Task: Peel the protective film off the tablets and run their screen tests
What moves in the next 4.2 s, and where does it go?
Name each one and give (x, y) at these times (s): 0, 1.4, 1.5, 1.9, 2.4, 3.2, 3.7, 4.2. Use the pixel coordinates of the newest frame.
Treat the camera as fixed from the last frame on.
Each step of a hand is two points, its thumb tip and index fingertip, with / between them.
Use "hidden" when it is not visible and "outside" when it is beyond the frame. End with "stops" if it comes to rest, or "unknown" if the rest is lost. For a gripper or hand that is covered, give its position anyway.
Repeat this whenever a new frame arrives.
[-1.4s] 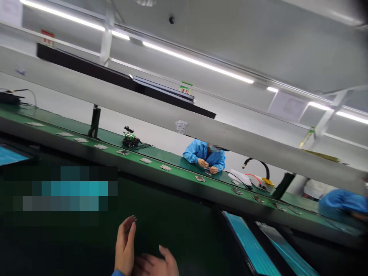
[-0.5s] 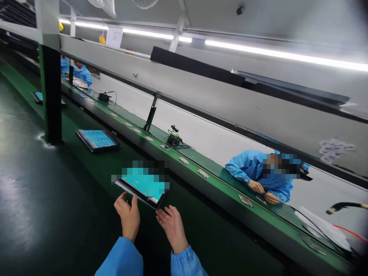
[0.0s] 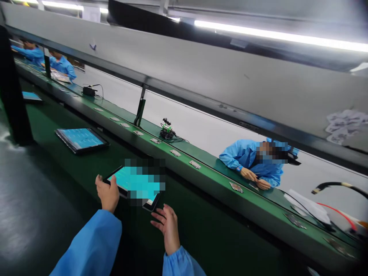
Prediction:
black tablet: (136, 186) (151, 194) (152, 195) (157, 198) (162, 202) (166, 208) (172, 211) (177, 215)
left hand: (114, 175)/(100, 172) (129, 180)/(124, 181) (130, 180)/(125, 181) (138, 181)/(128, 183) (145, 183)/(132, 186) (149, 187)/(138, 192) (155, 191)/(142, 198) (153, 199)/(150, 193)
right hand: (165, 205)/(166, 204) (180, 202)/(181, 199) (179, 202)/(181, 199) (180, 203)/(183, 198) (185, 203)/(188, 199) (196, 205)/(196, 204) (202, 207)/(201, 210) (201, 207)/(203, 208)

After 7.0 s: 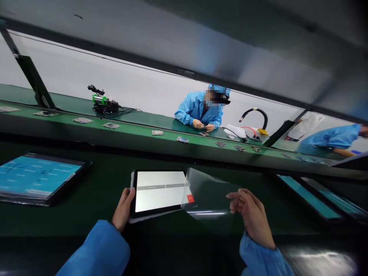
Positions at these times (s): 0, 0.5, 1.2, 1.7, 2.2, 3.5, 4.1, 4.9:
black tablet: (161, 192) (150, 192) (139, 192) (131, 194) (121, 195) (67, 209) stops
left hand: (135, 186)/(136, 192) (130, 185)/(129, 190) (116, 185)/(127, 187) (114, 190)/(123, 187) (101, 191)/(118, 185) (5, 191)/(33, 184) (40, 189)/(61, 185) outside/(20, 183)
right hand: (238, 189)/(237, 194) (235, 191)/(236, 195) (175, 190)/(171, 188) (150, 196)/(144, 197) (136, 196)/(130, 193) (102, 205)/(108, 197) (108, 203)/(111, 196) (106, 205)/(111, 196)

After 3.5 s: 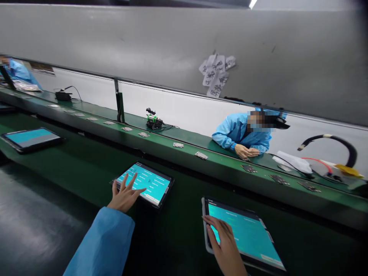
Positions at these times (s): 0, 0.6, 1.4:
left hand: (137, 190)/(146, 188) (151, 194)/(160, 193) (130, 187)/(139, 185)

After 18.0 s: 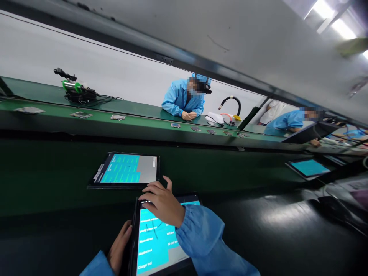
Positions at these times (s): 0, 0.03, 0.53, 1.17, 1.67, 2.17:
clear protective film with marker scribbles: (167, 235) (167, 235) (165, 235) (184, 235) (194, 244) (191, 238)
left hand: (133, 221)/(137, 222) (133, 221)/(137, 221) (133, 221)/(139, 220) (132, 223)/(134, 214) (165, 223)/(168, 205) (155, 231)/(159, 212)
right hand: (142, 204)/(139, 201) (141, 203)/(138, 201) (138, 200)/(141, 200) (207, 225)/(210, 227) (224, 231)/(224, 235) (224, 230)/(225, 234)

